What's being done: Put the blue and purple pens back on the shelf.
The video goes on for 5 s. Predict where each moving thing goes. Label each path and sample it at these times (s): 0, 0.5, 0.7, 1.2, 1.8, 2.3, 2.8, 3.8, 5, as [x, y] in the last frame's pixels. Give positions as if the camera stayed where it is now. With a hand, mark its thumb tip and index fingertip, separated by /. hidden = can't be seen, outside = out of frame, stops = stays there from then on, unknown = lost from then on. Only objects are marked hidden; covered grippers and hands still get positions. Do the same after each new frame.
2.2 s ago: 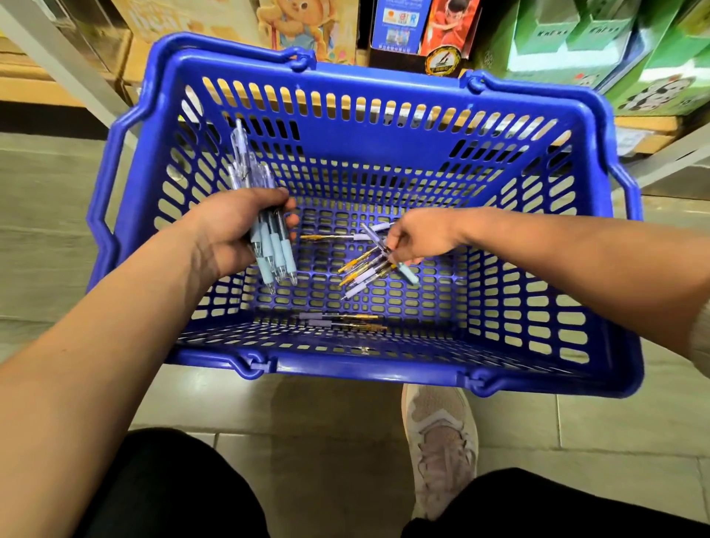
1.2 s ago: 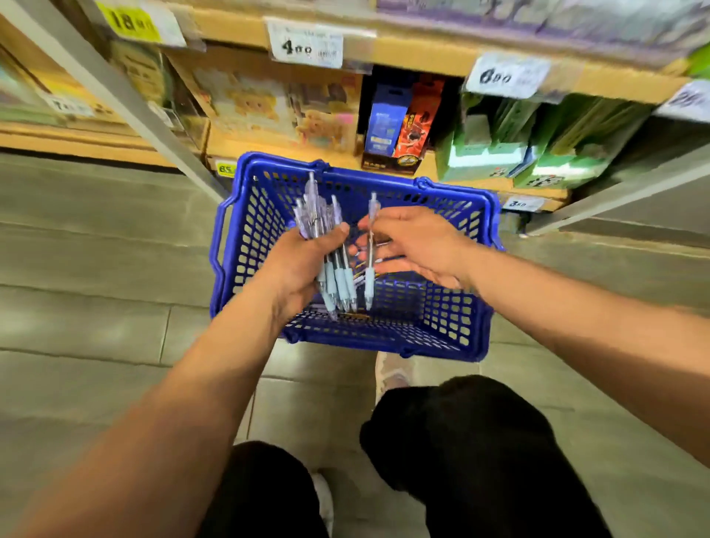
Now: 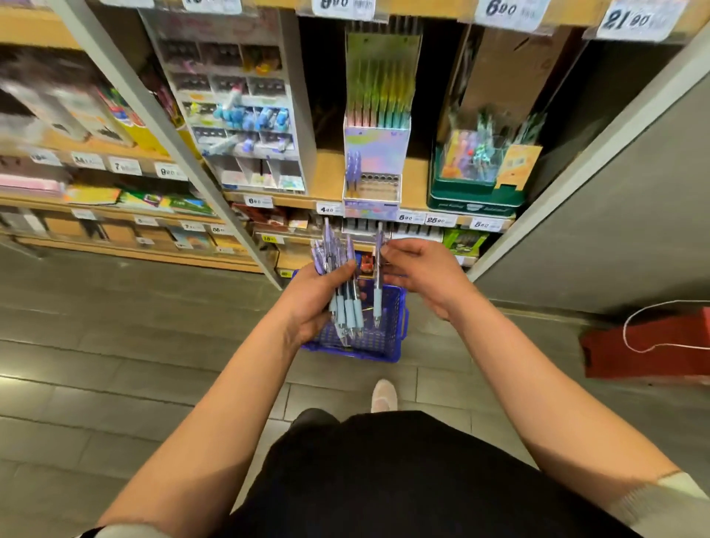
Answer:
bunch of blue and purple pens: [341, 284] [335, 234] [324, 215] [328, 185] [331, 178] [333, 171] stops
blue and purple pen: [378, 277] [370, 229] [353, 216] [361, 187] [373, 160] [364, 168] hidden hidden hidden
blue and purple pen: hidden hidden hidden hidden hidden hidden [351, 173] [398, 138] hidden
left hand: [354, 266]/[360, 263] [348, 216]/[355, 215] [337, 197]/[343, 200] [341, 168]/[347, 172] [343, 160]/[345, 163] [346, 154]/[349, 158] [354, 156]/[357, 160] stops
right hand: [382, 250]/[379, 249] [375, 205]/[372, 205] [359, 189]/[359, 190] [377, 170]/[377, 169] [381, 152]/[381, 152] [376, 165]/[373, 170] [358, 153]/[358, 151] [406, 132]/[408, 132] [359, 143]/[359, 162]

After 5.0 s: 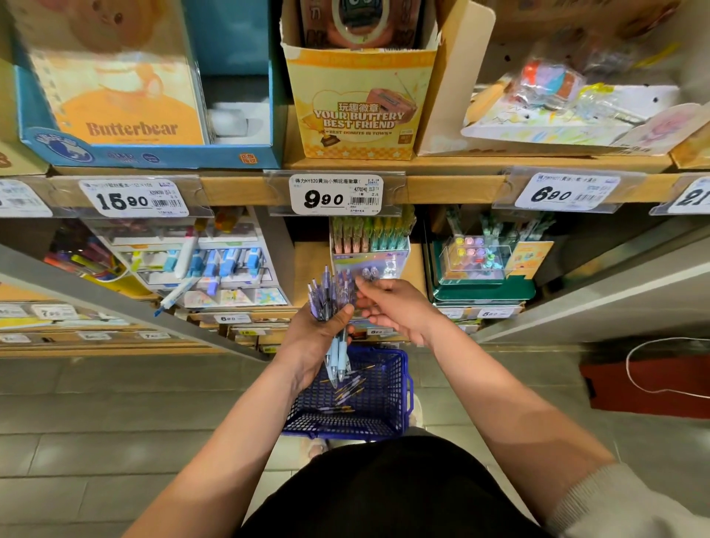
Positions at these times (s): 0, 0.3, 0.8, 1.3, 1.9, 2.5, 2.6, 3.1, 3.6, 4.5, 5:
bunch of blue and purple pens: [332, 327] [340, 330] [330, 330] [326, 334] [323, 331] [334, 332] [336, 332] [334, 336] [332, 337] [334, 340] [326, 342]
blue and purple pen: hidden [352, 329] [369, 312] [373, 279] [365, 287] hidden hidden hidden hidden hidden hidden
blue and purple pen: hidden hidden hidden hidden hidden [347, 326] [349, 325] [385, 278] [372, 288] hidden hidden
blue and purple pen: hidden hidden hidden hidden hidden hidden hidden hidden hidden [397, 280] [375, 291]
left hand: [352, 307]/[350, 301] [365, 311]/[358, 296] [351, 304]/[349, 305] [338, 309]/[341, 311] [335, 310]/[337, 306] [353, 311]/[352, 302] [352, 309]/[351, 303] [345, 312]/[348, 315] [340, 314]/[342, 310] [344, 321]/[348, 314] [331, 321]/[336, 317]
right hand: [355, 283]/[356, 297] [346, 298]/[350, 301] [383, 278]/[383, 278] [381, 275]/[382, 270] [370, 289]/[369, 296] [345, 293]/[344, 293] [353, 292]/[353, 288] [393, 273]/[396, 268] [380, 288]/[379, 288] [408, 278]/[409, 273] [382, 285]/[385, 283]

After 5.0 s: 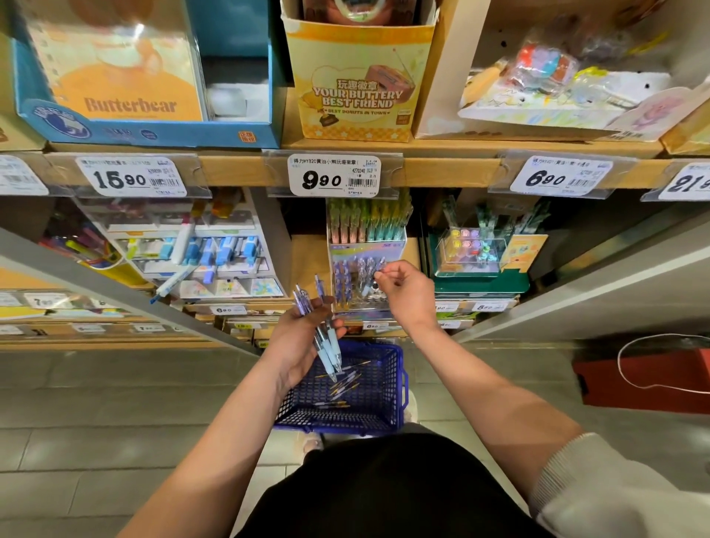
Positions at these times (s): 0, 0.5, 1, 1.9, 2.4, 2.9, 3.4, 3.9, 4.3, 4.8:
blue and purple pen: hidden hidden hidden [383, 276] [369, 287] hidden hidden hidden hidden hidden
blue and purple pen: hidden hidden hidden hidden hidden [344, 322] [391, 287] [372, 289] [368, 295] hidden
blue and purple pen: hidden hidden hidden hidden hidden hidden [328, 362] [332, 344] [334, 341] [343, 328]
left hand: [327, 310]/[332, 307] [332, 309]/[332, 305] [338, 309]/[340, 306] [331, 313]/[333, 314] [330, 313]/[331, 306] [345, 313]/[348, 309] [349, 322]/[352, 332] [324, 316]/[355, 318] [335, 325]/[344, 315] [344, 314]/[344, 303]
right hand: [378, 276]/[381, 274] [367, 291]/[367, 297] [359, 289]/[355, 295] [393, 273]/[393, 268] [376, 289]/[374, 294] [356, 289]/[355, 295] [402, 275]/[403, 273] [375, 287]/[377, 280] [370, 299]/[370, 302] [370, 297]/[369, 304]

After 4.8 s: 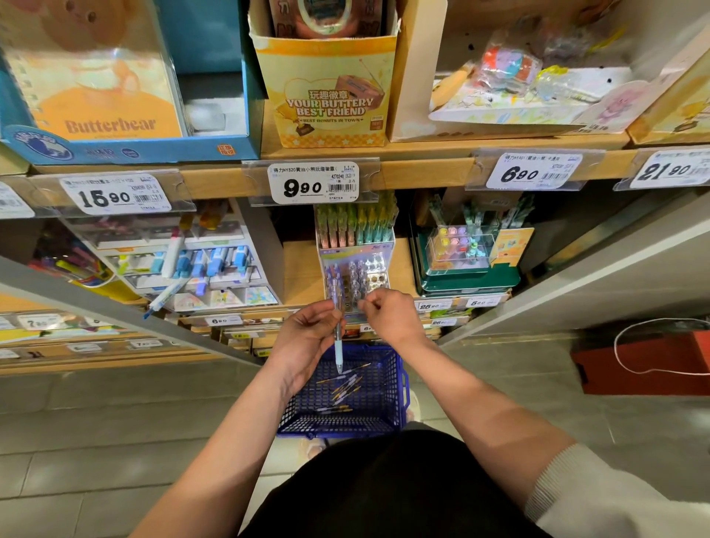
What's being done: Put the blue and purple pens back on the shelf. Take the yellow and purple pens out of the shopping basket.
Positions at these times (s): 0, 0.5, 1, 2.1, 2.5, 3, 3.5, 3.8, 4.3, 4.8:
blue and purple pen: [337, 331] [370, 305] [375, 290] [368, 297] hidden hidden hidden hidden hidden hidden
left hand: [337, 317]/[337, 307] [342, 307]/[347, 303] [320, 307]/[330, 300] [310, 295]/[324, 295] [317, 314]/[335, 326] [308, 390]/[318, 388] [317, 409]/[325, 409] [305, 408]/[312, 408] [303, 386]/[310, 389] [323, 396]/[321, 395]
right hand: [363, 299]/[363, 306] [383, 276]/[382, 273] [382, 285]/[381, 279] [374, 304]/[373, 301] [378, 318]/[379, 312] [370, 405]/[369, 397] [364, 421]/[363, 414] [355, 418]/[352, 413] [341, 402]/[337, 400] [326, 397]/[326, 396]

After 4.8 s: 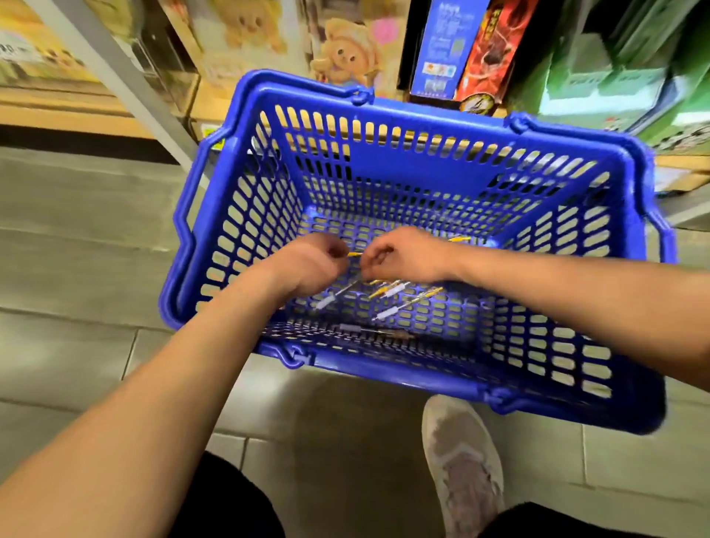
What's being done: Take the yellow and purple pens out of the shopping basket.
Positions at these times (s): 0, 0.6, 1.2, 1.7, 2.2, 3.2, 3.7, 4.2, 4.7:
bunch of yellow and purple pens: hidden hidden hidden [330, 268] [337, 258] [330, 257] [334, 253] [328, 260] [318, 258]
yellow and purple pen: [338, 292] [318, 272] [321, 269] hidden hidden hidden hidden hidden hidden
yellow and purple pen: [375, 331] [371, 326] [337, 274] hidden hidden hidden hidden hidden hidden
yellow and purple pen: [407, 304] [407, 304] [407, 304] [405, 301] [384, 277] hidden hidden hidden hidden
yellow and purple pen: [413, 280] [413, 280] [413, 280] [413, 280] [413, 280] [421, 294] [377, 239] [341, 258] hidden
left hand: [355, 261]/[348, 264] [344, 246]/[342, 247] [342, 238]/[345, 247] [344, 240]/[345, 241] [350, 238]/[355, 236] [346, 230]/[350, 231] [353, 230]/[357, 230] [346, 236]/[353, 238] [343, 231]/[344, 236]
right hand: [363, 275]/[361, 272] [407, 326]/[400, 320] [344, 234]/[342, 234] [433, 297]/[427, 288] [391, 257]/[386, 255] [447, 278]/[429, 276] [371, 243]/[373, 244] [355, 227]/[354, 235] [425, 275]/[415, 271]

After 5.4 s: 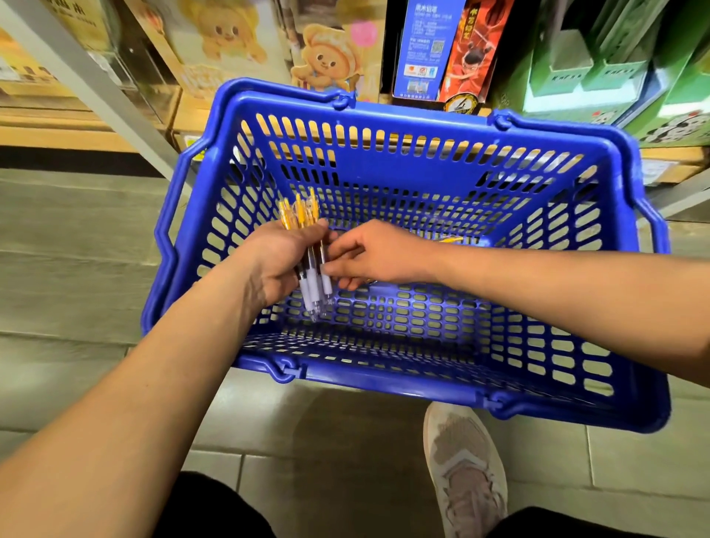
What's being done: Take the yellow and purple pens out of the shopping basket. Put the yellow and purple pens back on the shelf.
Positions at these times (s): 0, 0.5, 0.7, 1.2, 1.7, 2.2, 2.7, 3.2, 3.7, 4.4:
bunch of yellow and purple pens: [308, 254] [291, 257] [290, 257] [291, 256] [298, 242] [293, 240] [308, 232] [322, 230] [318, 228] [200, 202]
yellow and purple pen: [406, 281] [391, 274] [374, 268] [363, 268] [304, 239] hidden hidden hidden hidden hidden
yellow and purple pen: [365, 259] [365, 259] [365, 259] [361, 265] [310, 229] [303, 232] hidden hidden hidden hidden
yellow and purple pen: [435, 242] [435, 242] [435, 242] [435, 242] [431, 243] [428, 243] [424, 244] [387, 238] [380, 169] hidden
left hand: [326, 226]/[333, 237] [308, 220]/[310, 229] [306, 220]/[310, 229] [306, 221]/[311, 226] [297, 212]/[312, 221] [297, 208]/[304, 213] [309, 190]/[319, 198] [334, 189]/[339, 199] [331, 189]/[336, 197] [280, 51]/[330, 129]
right hand: [326, 267]/[328, 272] [405, 270]/[401, 263] [385, 268]/[386, 264] [382, 272]/[378, 271] [299, 236]/[304, 245] [315, 230]/[308, 233] [433, 247]/[419, 237] [382, 246]/[383, 235] [382, 156]/[380, 157] [428, 35]/[392, 27]

